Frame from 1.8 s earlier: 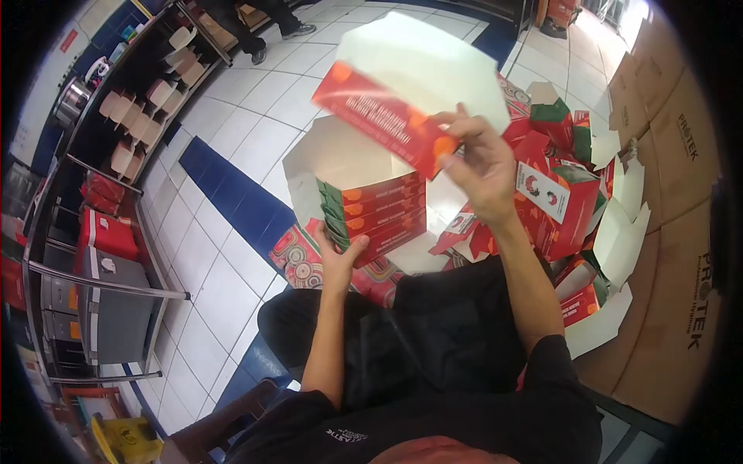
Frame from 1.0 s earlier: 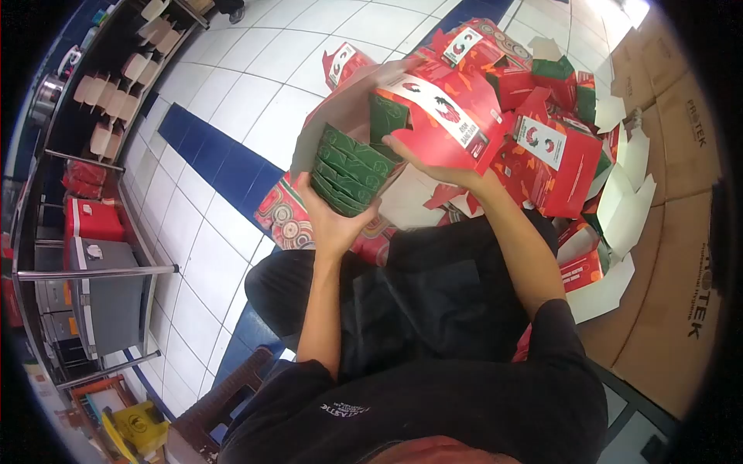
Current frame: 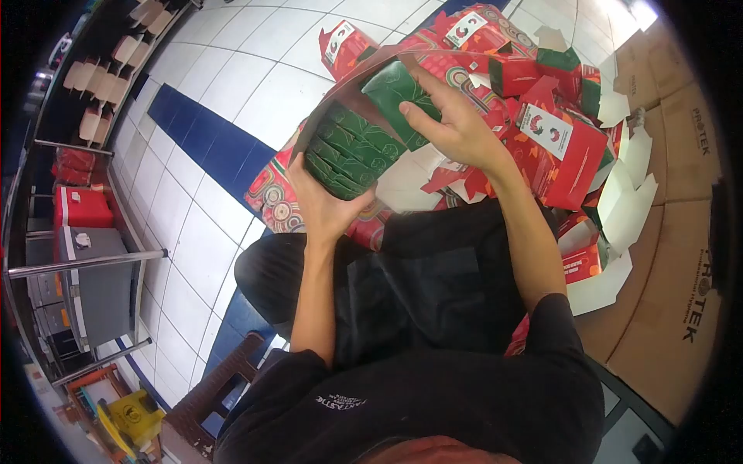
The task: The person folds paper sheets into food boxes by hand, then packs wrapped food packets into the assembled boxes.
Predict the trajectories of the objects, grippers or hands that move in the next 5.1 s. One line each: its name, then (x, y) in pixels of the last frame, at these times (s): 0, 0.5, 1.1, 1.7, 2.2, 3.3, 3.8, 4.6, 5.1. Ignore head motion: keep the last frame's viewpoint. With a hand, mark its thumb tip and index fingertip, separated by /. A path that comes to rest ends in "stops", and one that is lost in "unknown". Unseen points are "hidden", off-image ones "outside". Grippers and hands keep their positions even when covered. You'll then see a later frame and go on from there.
stack of nested red and green paper boxes: (348, 153) (349, 154) (350, 160) (356, 170) (366, 168) (361, 159) (365, 156) (239, 138) (248, 140)
red and green paper food box: (412, 95) (406, 88) (397, 113) (408, 119) (422, 123) (396, 111) (402, 118) (210, 111) (210, 117)
red and green paper food box: (348, 50) (348, 50) (348, 50) (348, 50) (348, 50) (348, 50) (348, 50) (333, 55) (359, 68)
left hand: (368, 187)/(305, 145) (371, 183)/(306, 144) (372, 192)/(312, 147) (378, 202)/(312, 152) (379, 209)/(321, 154) (376, 190)/(322, 144) (377, 192)/(323, 146) (246, 172)/(237, 173) (245, 178)/(246, 174)
right hand: (403, 110)/(392, 76) (395, 106)/(394, 75) (400, 124)/(385, 103) (437, 94)/(442, 75) (439, 98)/(434, 87) (382, 115)/(380, 101) (396, 108)/(384, 107) (368, 73)/(370, 43) (392, 42)/(400, 41)

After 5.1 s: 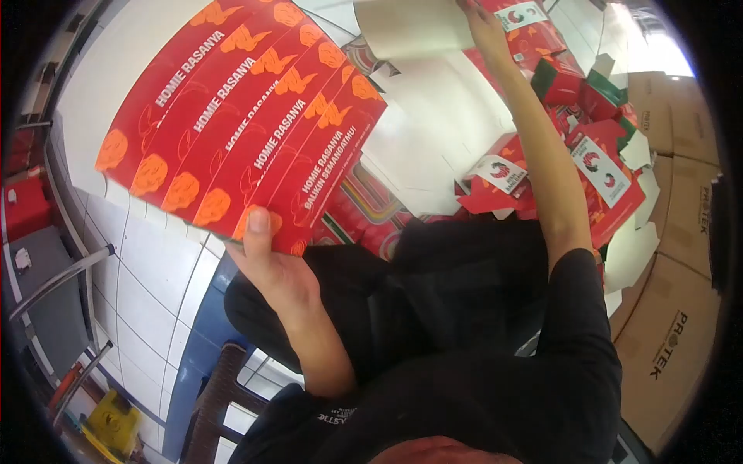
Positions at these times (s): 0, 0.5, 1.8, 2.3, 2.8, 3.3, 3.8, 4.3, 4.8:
stack of nested red and green paper boxes: (238, 128) (276, 133) (444, 172) (434, 178) (445, 182) (456, 189) (444, 204) stops
red and green paper food box: (163, 81) (231, 50) (471, 141) hidden hidden hidden hidden hidden hidden
red and green paper food box: (412, 26) (441, 121) (571, 130) (560, 142) (567, 155) (530, 123) (516, 126) (514, 139) (502, 139)
left hand: (243, 214)/(230, 185) (299, 202)/(235, 183) (438, 227)/(381, 168) (437, 228)/(375, 169) (435, 229)/(390, 174) (447, 238)/(392, 177) (442, 250)/(383, 186) (441, 248)/(383, 186) (438, 253)/(379, 186)
right hand: (458, 5)/(459, 5) (430, 155)/(434, 139) (584, 164)/(587, 122) (573, 178)/(582, 127) (578, 193)/(560, 157) (598, 125)/(594, 104) (581, 124)/(564, 102) (589, 129)/(564, 107) (562, 130)/(549, 104)

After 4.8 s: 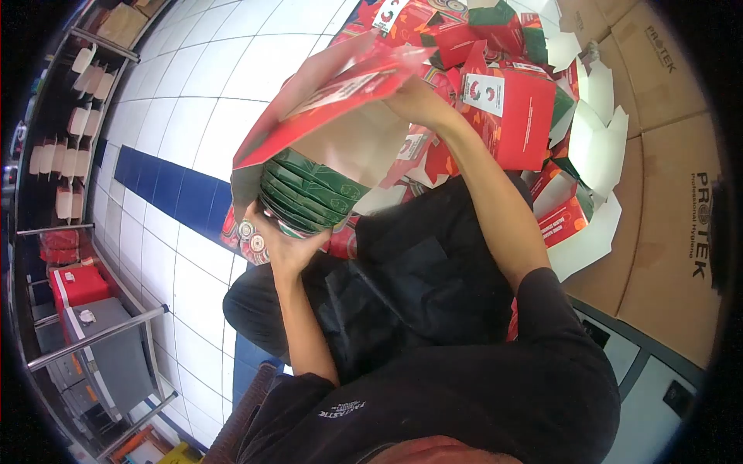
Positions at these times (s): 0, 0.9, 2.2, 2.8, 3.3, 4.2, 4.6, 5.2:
stack of nested red and green paper boxes: (308, 189) (313, 166) (320, 136) (309, 138) (310, 137) (303, 135) (295, 137) (281, 178)
red and green paper food box: (339, 125) (333, 118) (315, 89) (300, 119) (299, 121) (296, 121) (287, 124) hidden
red and green paper food box: (505, 114) (505, 114) (505, 114) (505, 114) (505, 114) (485, 118) (460, 79) (282, 145)
left hand: (327, 223)/(257, 192) (331, 208)/(266, 178) (323, 196)/(289, 167) (275, 161)/(278, 158) (271, 168)/(283, 161) (297, 169)/(278, 169) (302, 168)/(277, 158) (299, 179)/(251, 155)
right hand: (364, 88)/(360, 78) (321, 128)/(313, 118) (362, 86)/(356, 81) (342, 109)/(345, 113) (333, 108)/(333, 113) (491, 112)/(513, 101) (523, 68)/(499, 49) (342, 177)/(322, 177)

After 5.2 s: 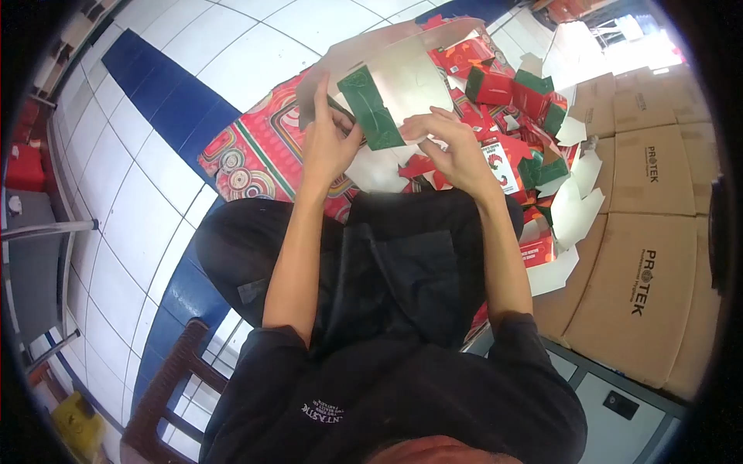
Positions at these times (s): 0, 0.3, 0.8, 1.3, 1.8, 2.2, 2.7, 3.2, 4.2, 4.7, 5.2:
stack of nested red and green paper boxes: (342, 116) (344, 114) (345, 117) (352, 118) (361, 113) (368, 105) (369, 103) (372, 101) (384, 94) (376, 103) (381, 105)
red and green paper food box: (389, 87) (379, 69) (378, 76) (382, 76) (384, 82) (385, 80) (384, 81) (380, 80) (380, 83) (358, 93) (359, 91)
left hand: (361, 126)/(324, 79) (363, 125)/(320, 83) (357, 126)/(346, 110) (356, 135)/(357, 121) (357, 141)/(357, 121) (349, 131)/(344, 111) (339, 132)/(336, 116) (339, 128)/(338, 111) (350, 113)/(347, 99) (386, 103)/(379, 85) (417, 111)/(401, 103)
right hand: (422, 142)/(408, 134) (403, 111)/(391, 107) (371, 120)/(373, 109) (376, 120)/(378, 106) (369, 116)/(375, 107) (359, 112)/(368, 105) (355, 116)/(362, 107) (361, 110)/(367, 103) (436, 88)/(445, 78) (404, 117)/(395, 124) (403, 122)/(398, 127)

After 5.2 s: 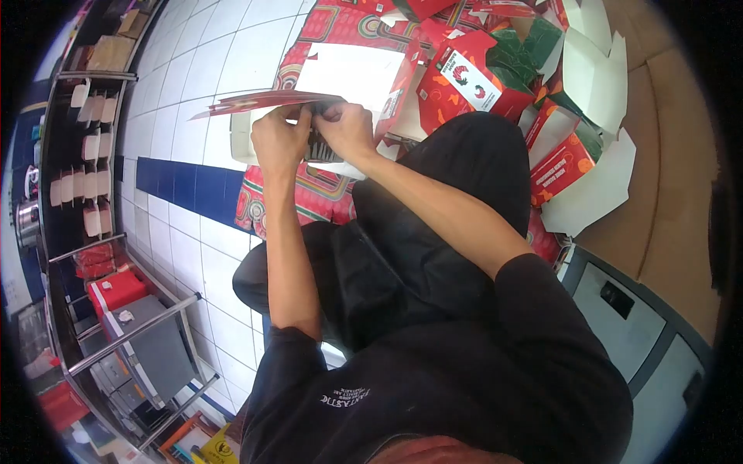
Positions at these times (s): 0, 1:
left hand: (307, 106)/(298, 108) (318, 141)/(312, 130)
right hand: (316, 119)/(323, 121) (316, 99)/(319, 98)

